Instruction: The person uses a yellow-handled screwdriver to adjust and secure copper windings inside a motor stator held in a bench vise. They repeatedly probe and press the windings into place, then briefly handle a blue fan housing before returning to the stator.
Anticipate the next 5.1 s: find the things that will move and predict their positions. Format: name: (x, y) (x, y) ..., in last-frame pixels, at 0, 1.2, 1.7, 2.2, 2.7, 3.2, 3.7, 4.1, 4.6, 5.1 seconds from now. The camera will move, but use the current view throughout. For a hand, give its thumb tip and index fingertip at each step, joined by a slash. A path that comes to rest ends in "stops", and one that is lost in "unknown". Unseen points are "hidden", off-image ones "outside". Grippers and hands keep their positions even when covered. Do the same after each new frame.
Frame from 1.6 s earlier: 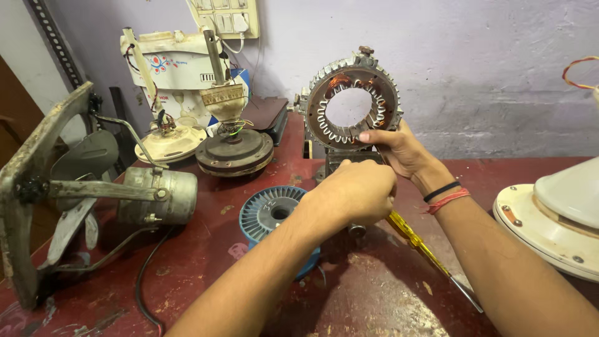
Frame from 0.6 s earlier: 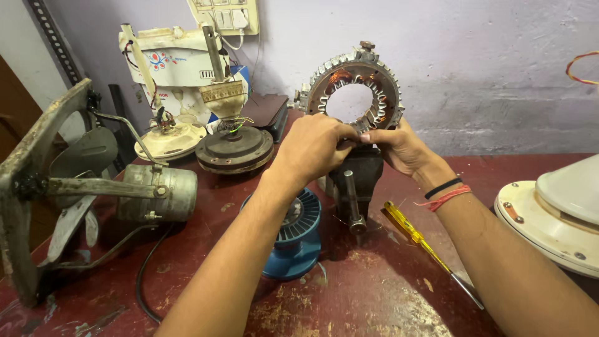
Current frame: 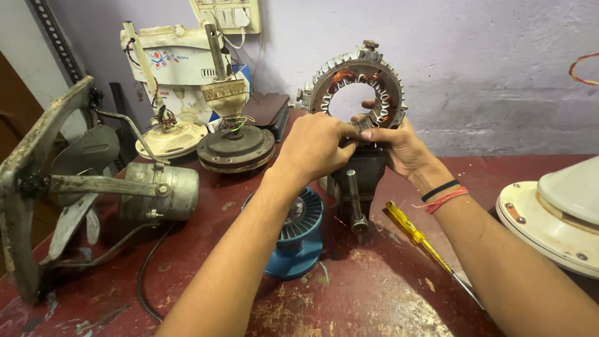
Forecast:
thin copper winding wire: (362, 137) (369, 133) (376, 140) (393, 155) (394, 153) (368, 129) (368, 129) (363, 124) (362, 123) (357, 135)
left hand: (352, 144)/(359, 138) (360, 140)/(363, 126) (358, 143)/(374, 125) (353, 145)/(372, 127) (354, 146)/(373, 127) (350, 136)/(359, 126) (361, 130)/(354, 134) (365, 144)/(349, 135) (348, 128)/(348, 119) (344, 128)/(349, 116)
right hand: (367, 134)/(365, 104) (384, 128)/(372, 107) (384, 146)/(398, 149) (406, 167)/(414, 171) (404, 160)/(407, 153) (379, 125)/(384, 122) (379, 124)/(381, 123) (371, 116)/(369, 107) (372, 112)/(370, 107) (365, 140)/(367, 127)

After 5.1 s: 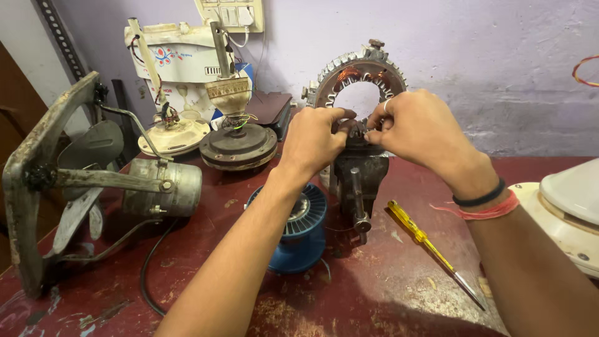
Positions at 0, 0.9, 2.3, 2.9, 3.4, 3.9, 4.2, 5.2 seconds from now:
left hand: (351, 126)/(355, 114) (352, 131)/(355, 122) (361, 129)/(352, 124) (360, 131)/(356, 123) (361, 135)/(352, 129) (363, 139)/(351, 131) (362, 137)/(353, 126) (368, 137)/(359, 120)
right hand: (371, 138)/(373, 125) (373, 141)/(377, 135) (425, 88)/(416, 73) (387, 119)/(376, 95) (383, 119)/(375, 100) (384, 124)/(372, 107) (448, 84)/(389, 92) (430, 76)/(377, 88)

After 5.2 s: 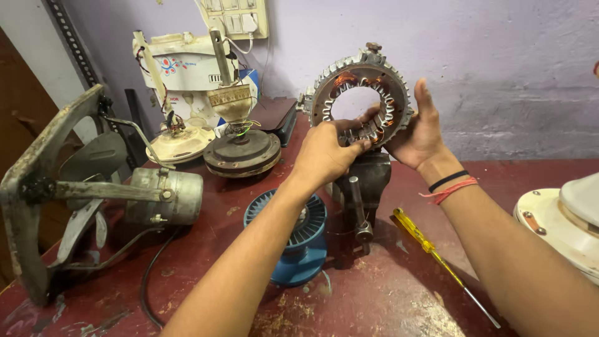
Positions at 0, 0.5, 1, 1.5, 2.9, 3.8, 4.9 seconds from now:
thin copper winding wire: (371, 137) (374, 144) (339, 193) (315, 153) (371, 142) (373, 143) (379, 152)
left hand: (367, 145)/(358, 127) (372, 119)/(366, 152) (319, 259)/(318, 279) outside (361, 148)/(363, 144) (366, 150)/(366, 143) (413, 182)/(370, 178)
right hand: (431, 81)/(377, 94) (414, 89)/(381, 96) (390, 137)/(374, 111) (376, 134)/(373, 113) (376, 139)/(371, 118) stops

